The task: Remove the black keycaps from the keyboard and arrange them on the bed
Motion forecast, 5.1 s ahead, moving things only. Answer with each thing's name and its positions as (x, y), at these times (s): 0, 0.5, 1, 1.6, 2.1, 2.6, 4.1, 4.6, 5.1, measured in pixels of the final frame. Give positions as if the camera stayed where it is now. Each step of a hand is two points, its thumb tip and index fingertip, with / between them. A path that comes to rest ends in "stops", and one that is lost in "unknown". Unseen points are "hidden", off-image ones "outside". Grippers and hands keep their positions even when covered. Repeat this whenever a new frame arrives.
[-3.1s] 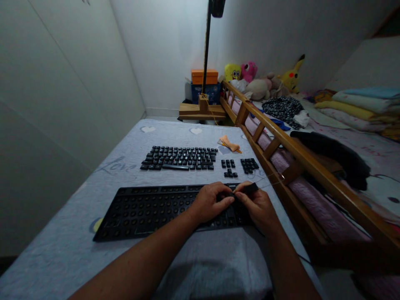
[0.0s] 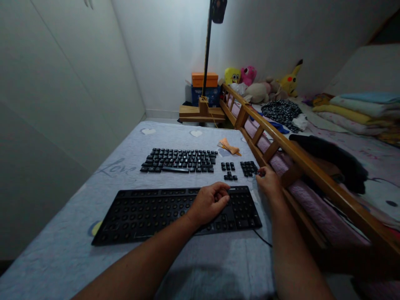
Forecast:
black wire keycap puller: (262, 173) hidden hidden hidden hidden (269, 177) (266, 220) (263, 225) (268, 224)
left hand: (229, 198)/(231, 191) (229, 199)/(232, 194) (229, 201)/(232, 196) (228, 201)/(232, 196) (228, 202)/(232, 198) (228, 207)/(232, 204) (229, 210)/(233, 207) stops
right hand: (258, 176)/(256, 172) (256, 177)/(254, 173) (255, 175)/(255, 172) (255, 176)/(254, 172) (254, 175)/(255, 173) (276, 168)/(265, 168) (254, 217)/(251, 222) (251, 221)/(248, 226) (255, 220)/(251, 223)

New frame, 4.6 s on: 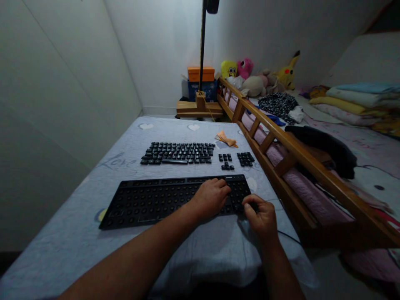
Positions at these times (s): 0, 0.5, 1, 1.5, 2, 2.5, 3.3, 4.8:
black wire keycap puller: (257, 207) (261, 206) (254, 190) (247, 186) (251, 195) (249, 194) (253, 196) (255, 198)
right hand: (246, 204)/(243, 208) (250, 203)/(247, 206) (245, 194)/(243, 197) (241, 191)/(239, 196) (243, 195)/(241, 201) (242, 194)/(239, 199) (244, 195)/(243, 201) (240, 198)/(244, 200)

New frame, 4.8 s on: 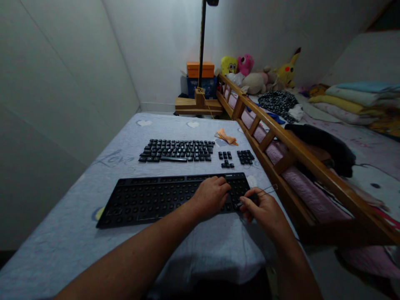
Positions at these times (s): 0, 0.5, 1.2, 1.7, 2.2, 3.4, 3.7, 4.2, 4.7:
black wire keycap puller: (256, 197) (255, 202) (256, 205) (257, 204) (258, 207) (251, 189) (251, 193) (249, 190) (254, 200)
right hand: (240, 196)/(244, 198) (238, 198)/(242, 205) (242, 203)/(243, 209) (243, 202)/(244, 208) (245, 203)/(244, 211) (244, 195)/(242, 198) (242, 195)/(241, 199) (241, 194)/(240, 198) (243, 203)/(243, 202)

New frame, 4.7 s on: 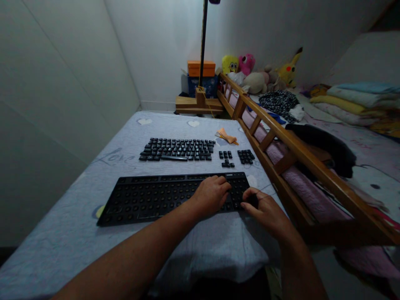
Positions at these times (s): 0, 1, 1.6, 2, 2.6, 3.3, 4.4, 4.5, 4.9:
black wire keycap puller: (254, 199) (251, 201) (254, 206) (253, 197) (250, 189) (253, 185) (257, 187) (260, 187) (246, 188)
wide black keycap: hidden hidden hidden hidden hidden (239, 195) (237, 188) (236, 186) (234, 183)
left hand: (227, 194)/(229, 192) (227, 193)/(229, 192) (227, 192)/(230, 190) (226, 193)/(230, 190) (226, 192)/(230, 190) (229, 195)/(232, 190) (231, 192)/(232, 187) (231, 190)/(231, 185) (230, 187)/(230, 183)
right hand: (243, 202)/(243, 201) (242, 203)/(241, 204) (243, 205)/(241, 205) (243, 200)/(243, 202) (242, 198)/(241, 197) (241, 191)/(243, 191) (245, 184)/(242, 188) (248, 183)/(246, 187) (248, 185)/(239, 185)

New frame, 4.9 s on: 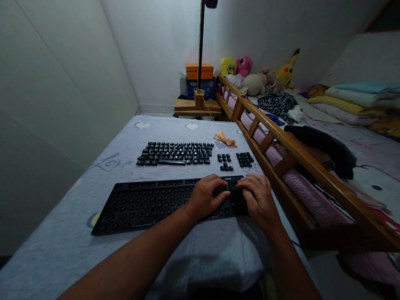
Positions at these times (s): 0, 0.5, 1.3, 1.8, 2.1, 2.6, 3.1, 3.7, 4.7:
black wire keycap puller: (245, 193) (243, 191) (243, 190) (242, 190) (243, 190) (243, 191) (251, 181) (251, 173) hidden
wide black keycap: (233, 187) (230, 185) (229, 184) (228, 184) (227, 185) (229, 186) (239, 178) (241, 170) (243, 171)
left hand: (229, 192)/(229, 188) (227, 188)/(227, 186) (227, 189)/(228, 188) (224, 186)/(228, 187) (223, 185)/(227, 187) (222, 188)/(227, 186) (221, 188)/(227, 182) (227, 196)/(232, 197) (229, 215)/(234, 216)
right hand: (246, 189)/(237, 190) (232, 190)/(227, 185) (232, 188)/(226, 186) (232, 189)/(226, 187) (231, 189)/(225, 189) (231, 191)/(225, 188) (239, 181)/(235, 178) (243, 171)/(240, 168) (246, 172)/(243, 169)

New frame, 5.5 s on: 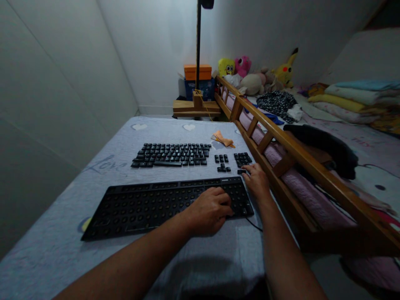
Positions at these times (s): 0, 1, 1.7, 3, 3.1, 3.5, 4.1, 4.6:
black wire keycap puller: hidden hidden hidden (263, 176) (261, 176) (263, 178) (256, 204) (251, 209)
left hand: (225, 217)/(230, 219) (223, 211)/(229, 213) (224, 211)/(229, 213) (222, 204)/(230, 206) stops
right hand: (244, 173)/(240, 168) (244, 172)/(241, 170) (245, 172)/(240, 169) (269, 169)/(256, 173) (267, 167)/(255, 172) (252, 178)/(253, 176) (246, 205)/(243, 205) (242, 209)/(239, 211)

